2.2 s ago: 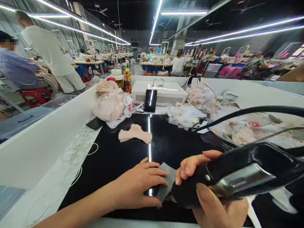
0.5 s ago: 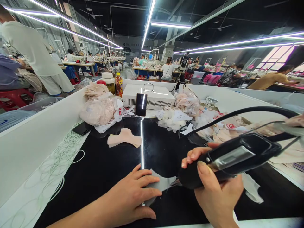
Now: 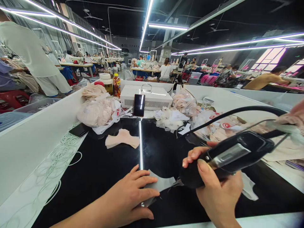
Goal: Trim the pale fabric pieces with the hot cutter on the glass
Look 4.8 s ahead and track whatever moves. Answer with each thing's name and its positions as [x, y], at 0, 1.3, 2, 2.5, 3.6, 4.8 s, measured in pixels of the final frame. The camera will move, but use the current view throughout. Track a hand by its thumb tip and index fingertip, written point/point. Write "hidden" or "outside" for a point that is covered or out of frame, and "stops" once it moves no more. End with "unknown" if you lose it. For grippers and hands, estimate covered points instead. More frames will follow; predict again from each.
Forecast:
black electric hot cutter: [225, 158] [219, 143] [230, 146] stops
pale sheer fabric piece: [155, 186] [153, 185] [142, 178] [124, 143] [123, 138] [125, 137]
left hand: [155, 223]/[161, 197] [146, 178]/[148, 174] [143, 170]/[143, 167] [123, 143]/[122, 133] [116, 136]/[121, 129] [200, 211]/[203, 197]
right hand: [196, 155]/[208, 146] [209, 149]/[201, 145] [151, 169]/[148, 161] [133, 140]/[129, 143] [131, 149]/[127, 150] [221, 199]/[212, 199]

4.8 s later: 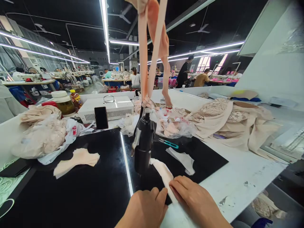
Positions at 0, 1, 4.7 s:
pale sheer fabric piece: [166, 177] [167, 179] outside
left hand: [161, 207]/[163, 191] [164, 207]/[164, 189] [92, 223]/[93, 224]
right hand: [172, 187]/[169, 190] [175, 177]/[174, 184] [110, 217]/[109, 215]

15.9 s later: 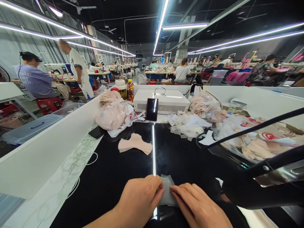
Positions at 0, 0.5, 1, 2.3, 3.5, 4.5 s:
black electric hot cutter: [268, 181] [268, 181] [268, 181] [268, 181] hidden [219, 153]
pale sheer fabric piece: [166, 191] [165, 192] [165, 192] [167, 192] [176, 203] [176, 202]
left hand: [159, 188]/[158, 193] [158, 190]/[157, 195] [157, 190]/[157, 194] [168, 197]/[171, 194] [169, 201]/[172, 199] [169, 199]/[171, 198]

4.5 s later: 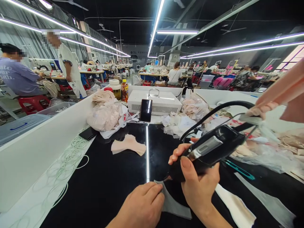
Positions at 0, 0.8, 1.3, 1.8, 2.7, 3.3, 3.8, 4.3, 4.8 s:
black electric hot cutter: [208, 152] [200, 153] [195, 152] [189, 152] [190, 150] [197, 148] [251, 178] [248, 190] [239, 186]
pale sheer fabric piece: [169, 201] [168, 202] [168, 202] [168, 202] [167, 202] [169, 202] [170, 202] [160, 193] [155, 194]
left hand: [162, 199]/[164, 198] [161, 199]/[163, 197] [162, 199]/[163, 197] [164, 199]/[162, 200] [162, 200]/[163, 199] [161, 201]/[164, 197] [165, 206]/[169, 202] [186, 214]/[184, 219] [185, 208]/[183, 217]
right hand: [179, 154]/[192, 143] [175, 154]/[187, 144] [172, 154]/[183, 145] [169, 153]/[178, 144] [169, 154]/[179, 144] [175, 152]/[184, 147] [222, 180]/[227, 163] [226, 195]/[234, 176] [217, 191]/[234, 178]

